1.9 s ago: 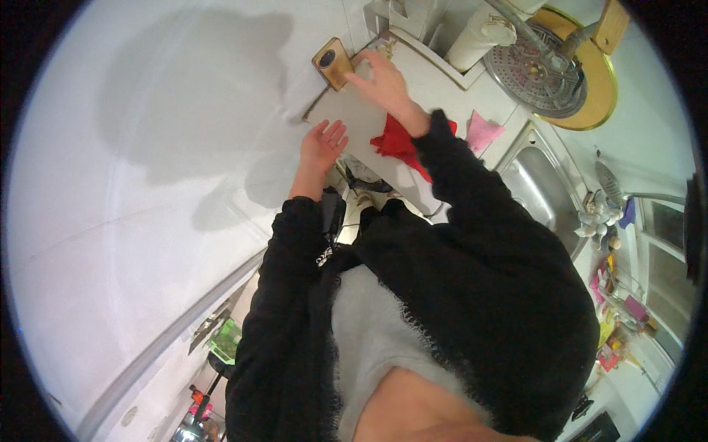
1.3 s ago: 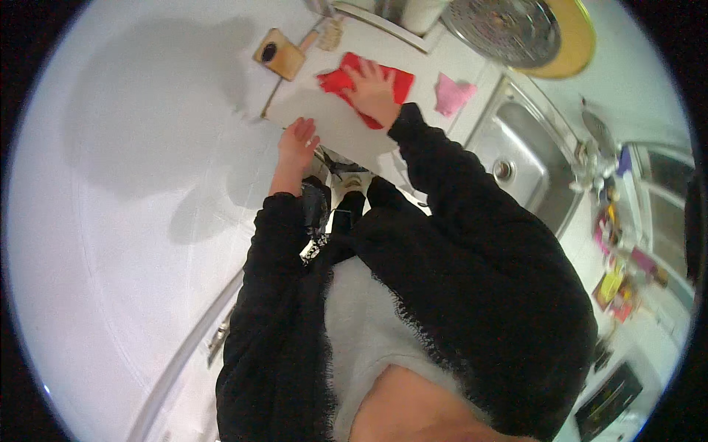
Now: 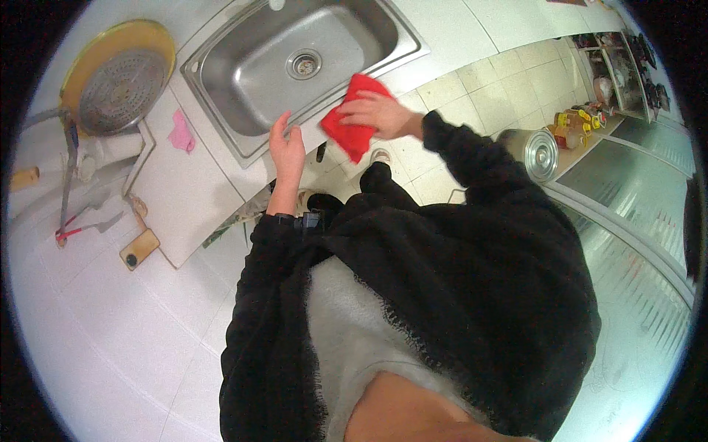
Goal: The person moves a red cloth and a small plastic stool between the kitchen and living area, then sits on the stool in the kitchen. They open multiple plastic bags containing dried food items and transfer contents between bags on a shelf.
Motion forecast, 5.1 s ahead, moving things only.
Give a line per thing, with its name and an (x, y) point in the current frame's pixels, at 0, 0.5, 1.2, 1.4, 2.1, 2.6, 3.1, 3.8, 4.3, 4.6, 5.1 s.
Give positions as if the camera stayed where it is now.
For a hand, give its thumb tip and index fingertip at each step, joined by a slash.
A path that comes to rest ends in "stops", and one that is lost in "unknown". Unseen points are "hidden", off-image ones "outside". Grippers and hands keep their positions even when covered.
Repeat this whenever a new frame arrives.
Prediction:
red cloth: (356, 117) (459, 40) (458, 41) (509, 20) (560, 93) (532, 175) (500, 252) (471, 298) (419, 363) (404, 381) (415, 402)
left hand: (294, 127)/(288, 113) (347, 93)/(341, 78) (411, 54)/(408, 40) (435, 54)/(428, 33) (522, 59)/(518, 43) (539, 154)/(526, 160) (512, 247)/(511, 245) (467, 300)/(463, 294) (424, 360)/(421, 356) (412, 382)/(411, 376) (419, 401)/(414, 393)
right hand: (369, 134)/(344, 119) (455, 53)/(450, 31) (459, 64)/(454, 38) (495, 29)/(505, 14) (559, 90)/(548, 82) (546, 182)/(536, 161) (506, 272)/(497, 248) (470, 311)/(470, 290) (413, 366)/(414, 355) (396, 377)/(398, 374) (408, 406)/(414, 399)

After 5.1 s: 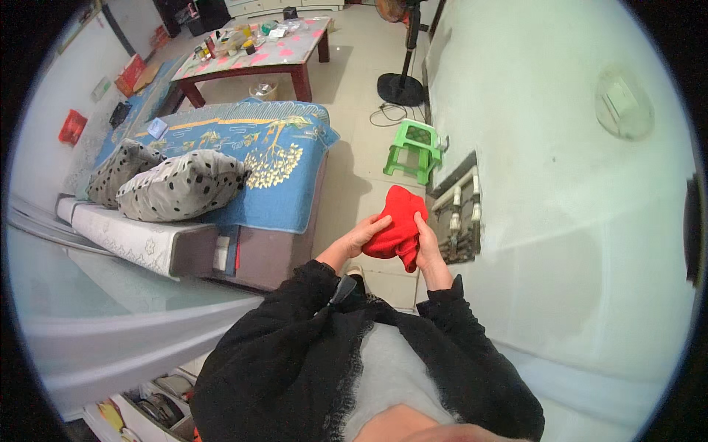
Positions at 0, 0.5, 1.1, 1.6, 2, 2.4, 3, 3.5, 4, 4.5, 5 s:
red cloth: (397, 227) (376, 126) (328, 53) (318, 32) (311, 15) (312, 1) outside outside outside outside (334, 8)
left hand: (391, 216)/(395, 218) (368, 114)/(370, 121) (317, 48)/(319, 54) (308, 25)/(312, 30) (303, 16)/(305, 20) (305, 3)/(304, 3) outside outside outside outside (332, 7)/(332, 10)
right hand: (420, 211)/(405, 207) (405, 111)/(393, 118) (342, 44)/(336, 55) (343, 13)/(340, 22) (320, 1)/(318, 11) outside outside outside outside outside (337, 5)/(339, 7)

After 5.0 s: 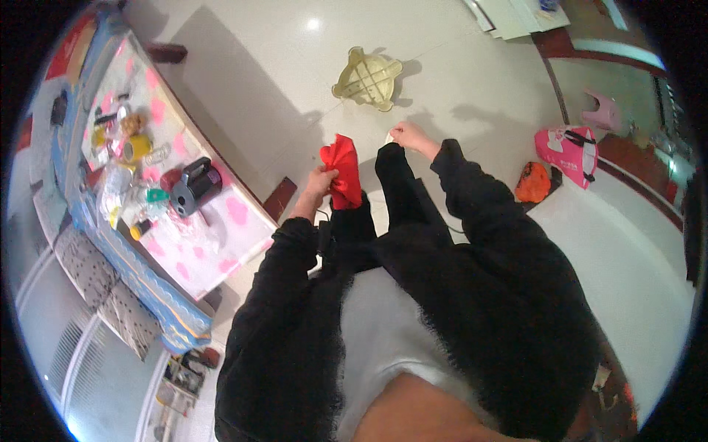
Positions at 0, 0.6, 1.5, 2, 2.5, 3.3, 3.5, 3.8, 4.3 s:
red cloth: (343, 171) (392, 212) (389, 226) (374, 306) (295, 339) (222, 362) (218, 360) (225, 373) (237, 373)
small cream plastic stool: (367, 78) (367, 78) (361, 155) (312, 303) (229, 351) (182, 362) (176, 361) (182, 377) (203, 384)
left hand: (337, 171)/(335, 170) (384, 212)/(381, 212) (383, 234)/(384, 230) (377, 312)/(374, 307) (303, 343)/(298, 338) (229, 365)/(222, 360) (224, 363)/(219, 359) (230, 376)/(225, 372) (241, 375)/(238, 373)
right hand: (391, 133)/(395, 136) (384, 127)/(387, 126) (386, 145)/(387, 140) (325, 287)/(328, 280) (228, 353)/(234, 351) (178, 371)/(182, 369) (173, 369)/(177, 368) (177, 378)/(179, 376) (196, 386)/(198, 383)

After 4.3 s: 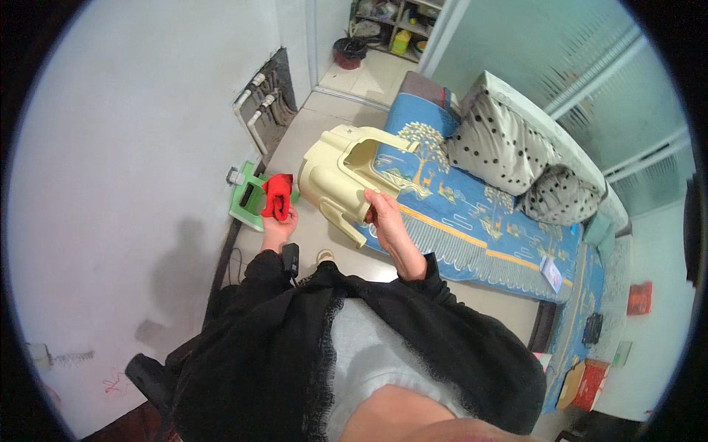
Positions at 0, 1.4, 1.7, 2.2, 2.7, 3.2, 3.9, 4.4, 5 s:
red cloth: (278, 196) (334, 12) (354, 9) (381, 9) (428, 12) (455, 22) (507, 45) (536, 71) (556, 93)
small cream plastic stool: (348, 177) (373, 1) (388, 1) (414, 6) (450, 15) (475, 31) (518, 60) (542, 87) (561, 105)
left hand: (268, 199)/(278, 196) (331, 15)/(340, 15) (350, 12)/(358, 13) (377, 9)/(383, 10) (427, 11)/(431, 14) (459, 24)/(460, 30) (508, 48)/(510, 49) (543, 76)/(545, 78) (562, 97)/(565, 100)
right hand: (368, 190)/(364, 201) (373, 8)/(370, 12) (388, 5)/(385, 8) (417, 5)/(413, 8) (446, 12)/(443, 14) (471, 28)/(468, 28) (510, 53)/(507, 54) (541, 83)/(537, 86) (564, 107)/(563, 107)

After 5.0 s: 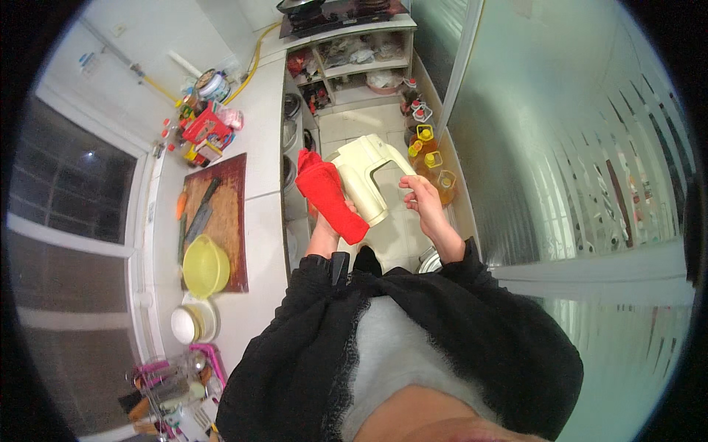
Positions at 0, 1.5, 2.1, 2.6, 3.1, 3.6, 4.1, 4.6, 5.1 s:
red cloth: (330, 197) (295, 89) (272, 82) stops
small cream plastic stool: (368, 175) (350, 60) (341, 57) (335, 75) (348, 118) (370, 158) (372, 157) (376, 162) (361, 127)
left hand: (320, 165)/(337, 158) (278, 89)/(289, 92) (298, 75)/(297, 75) (352, 145)/(349, 152) (358, 160)/(352, 162) (351, 155)/(347, 157) (349, 150)/(346, 152) (348, 146)/(346, 148) (341, 135)/(338, 137)
right hand: (411, 179)/(403, 180) (382, 74)/(374, 76) (359, 80)/(356, 85) (351, 90)/(354, 99) (357, 128)/(367, 137) (376, 161)/(383, 169) (383, 158)/(387, 160) (379, 169)/(377, 169) (359, 134)/(361, 137)

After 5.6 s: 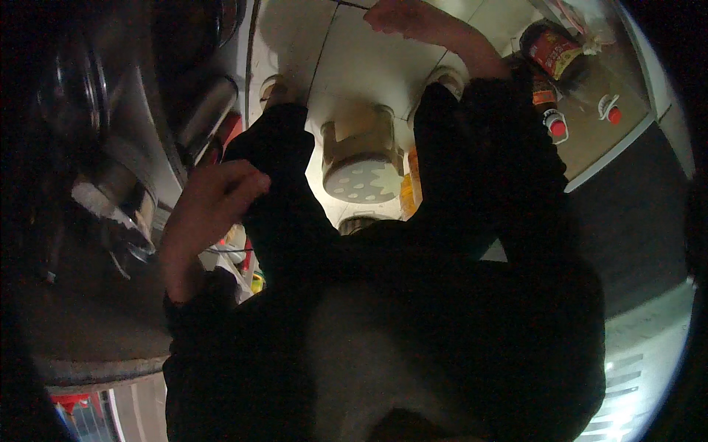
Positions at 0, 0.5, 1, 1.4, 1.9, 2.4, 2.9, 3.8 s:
left hand: (258, 181)/(256, 188) (334, 105)/(333, 97) (289, 157)/(291, 110) unknown
right hand: (374, 29)/(379, 31) outside outside unknown

